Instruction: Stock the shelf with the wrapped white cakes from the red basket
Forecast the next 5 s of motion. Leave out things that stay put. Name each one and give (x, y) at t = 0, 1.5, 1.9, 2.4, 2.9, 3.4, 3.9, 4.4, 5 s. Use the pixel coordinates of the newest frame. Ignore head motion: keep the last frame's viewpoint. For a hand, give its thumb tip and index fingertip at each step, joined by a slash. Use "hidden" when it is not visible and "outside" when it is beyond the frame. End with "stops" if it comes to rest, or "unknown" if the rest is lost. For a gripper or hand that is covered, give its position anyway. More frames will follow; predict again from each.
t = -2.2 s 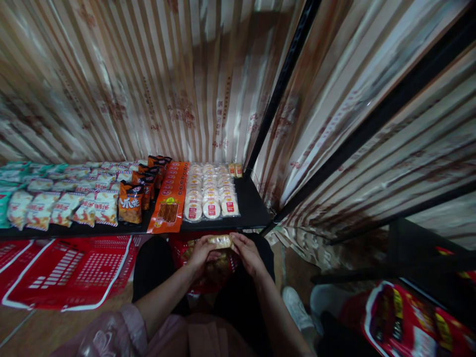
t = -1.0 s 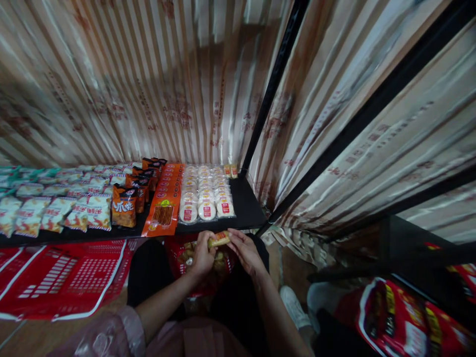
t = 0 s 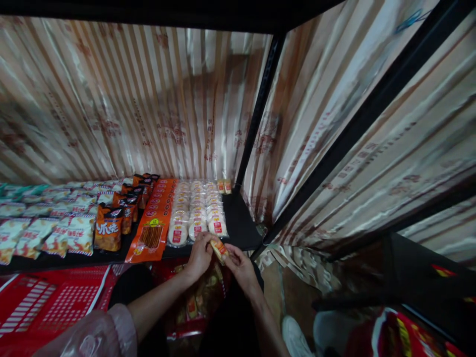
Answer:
small yellow wrapped cake: (219, 249) (239, 203) (239, 195) (236, 188) stops
left hand: (209, 247)/(218, 243) (232, 200)/(233, 194) (231, 196)/(231, 191) (229, 196)/(228, 193) (230, 195)/(228, 191) stops
right hand: (223, 256)/(223, 246) (239, 204)/(242, 202) (239, 197)/(242, 194) (238, 191)/(241, 187) (236, 190)/(236, 187) (236, 191)/(235, 187) (236, 194)/(233, 187) (236, 194)/(233, 186) (232, 192)/(230, 186)

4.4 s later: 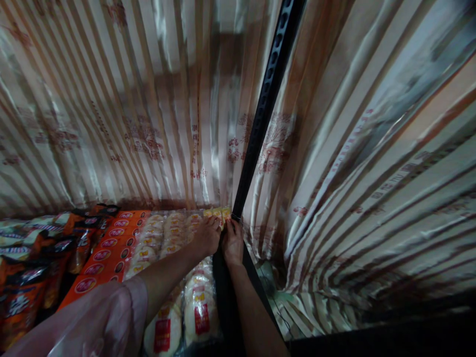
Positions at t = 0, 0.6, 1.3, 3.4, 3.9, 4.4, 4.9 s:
left hand: (220, 236)/(221, 229) (223, 245)/(224, 233) (183, 350)/(192, 308) unknown
right hand: (230, 233)/(226, 220) (224, 233)/(221, 222) (201, 253)/(204, 239) unknown

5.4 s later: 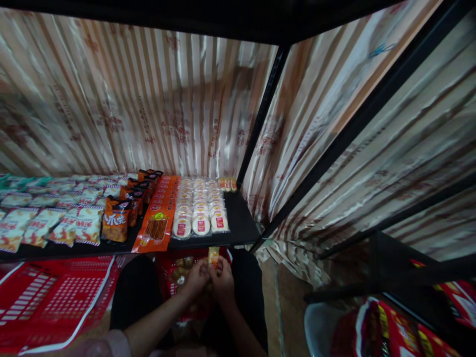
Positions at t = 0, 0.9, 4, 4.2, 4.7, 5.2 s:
small yellow wrapped cake: (213, 258) (223, 248) (227, 186) stops
right hand: (213, 265)/(215, 259) (221, 255)/(225, 246) (227, 194)/(230, 188) stops

